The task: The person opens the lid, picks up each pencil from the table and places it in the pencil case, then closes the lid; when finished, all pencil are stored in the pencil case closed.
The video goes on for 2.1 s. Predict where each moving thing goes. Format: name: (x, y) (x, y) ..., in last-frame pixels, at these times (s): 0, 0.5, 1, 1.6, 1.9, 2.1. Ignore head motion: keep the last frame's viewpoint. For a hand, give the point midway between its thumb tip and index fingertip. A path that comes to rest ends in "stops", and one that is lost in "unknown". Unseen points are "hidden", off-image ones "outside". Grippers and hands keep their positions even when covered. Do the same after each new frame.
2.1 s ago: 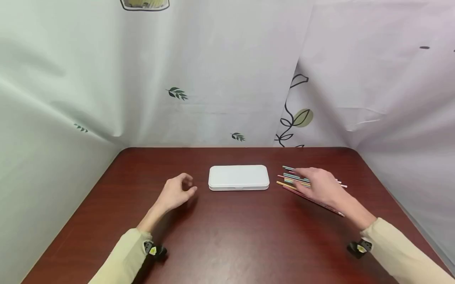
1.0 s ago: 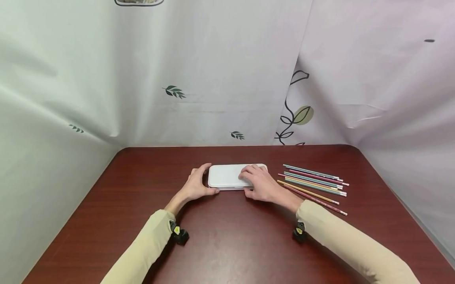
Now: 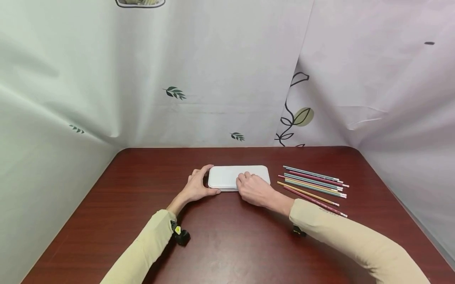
right hand: (240, 184) (240, 182) (248, 176) (262, 161) (263, 156) (264, 152)

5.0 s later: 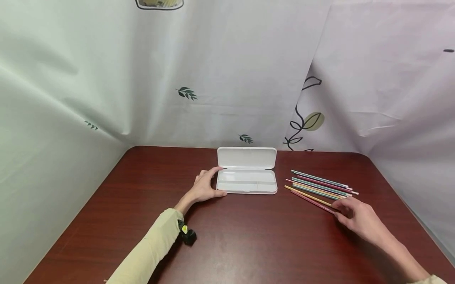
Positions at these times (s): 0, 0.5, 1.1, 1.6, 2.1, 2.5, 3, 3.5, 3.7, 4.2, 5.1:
red pencil: (322, 207) (323, 207) (317, 201) (289, 186) (266, 181) (254, 181) (250, 182) hidden hidden hidden hidden
yellow pencil: (316, 199) (316, 199) (316, 199) (316, 199) (316, 199) (316, 199) (316, 199) (316, 199) (316, 199) (316, 199) (322, 208)
right hand: (334, 214) (334, 218) (327, 209) (297, 191) (274, 182) (262, 180) (256, 181) (258, 180) (267, 178) (307, 192) (323, 207)

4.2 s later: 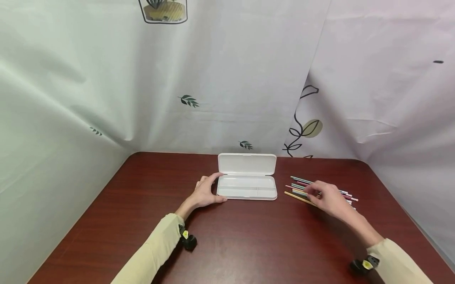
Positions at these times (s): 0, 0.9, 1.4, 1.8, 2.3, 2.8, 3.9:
yellow pencil: (311, 203) (315, 205) (315, 205) (315, 204) (304, 195) (284, 187) (252, 183)
right hand: (306, 196) (323, 212) (324, 213) (323, 211) (313, 202) (292, 191) (260, 184)

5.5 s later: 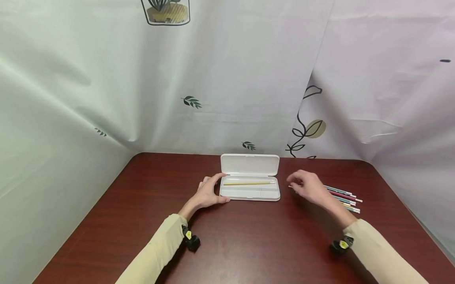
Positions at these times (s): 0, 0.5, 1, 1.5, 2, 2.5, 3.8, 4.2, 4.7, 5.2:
teal green pencil: (328, 202) (328, 202) (326, 202) (327, 203) (326, 204) (320, 199) (264, 182) (253, 185) stops
right hand: (289, 185) (329, 201) (342, 211) (342, 212) (343, 211) (336, 206) (275, 185) (265, 186) (260, 186) (271, 181)

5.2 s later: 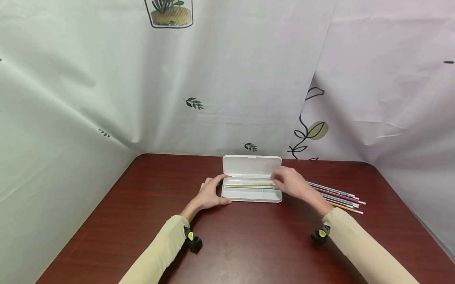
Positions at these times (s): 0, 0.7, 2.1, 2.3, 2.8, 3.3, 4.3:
yellow pencil: (340, 207) (340, 207) (329, 204) (329, 204) (323, 200) (311, 195) (268, 184)
right hand: (273, 182) (332, 204) (344, 212) (345, 212) (339, 209) (323, 201) (280, 188)

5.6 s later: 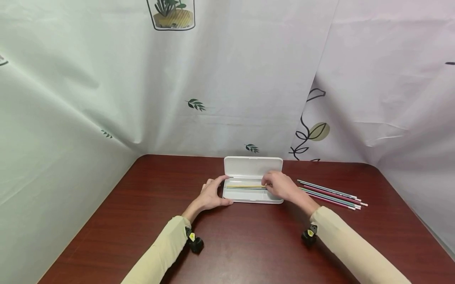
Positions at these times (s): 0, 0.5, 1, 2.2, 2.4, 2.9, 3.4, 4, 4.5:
red pencil: (324, 200) (324, 200) (324, 200) (320, 198) (321, 198) (321, 200) (315, 196) (293, 189) (279, 185)
right hand: (263, 189) (277, 185) (316, 196) (340, 208) (340, 208) (340, 209) (334, 205) (312, 195) (296, 189)

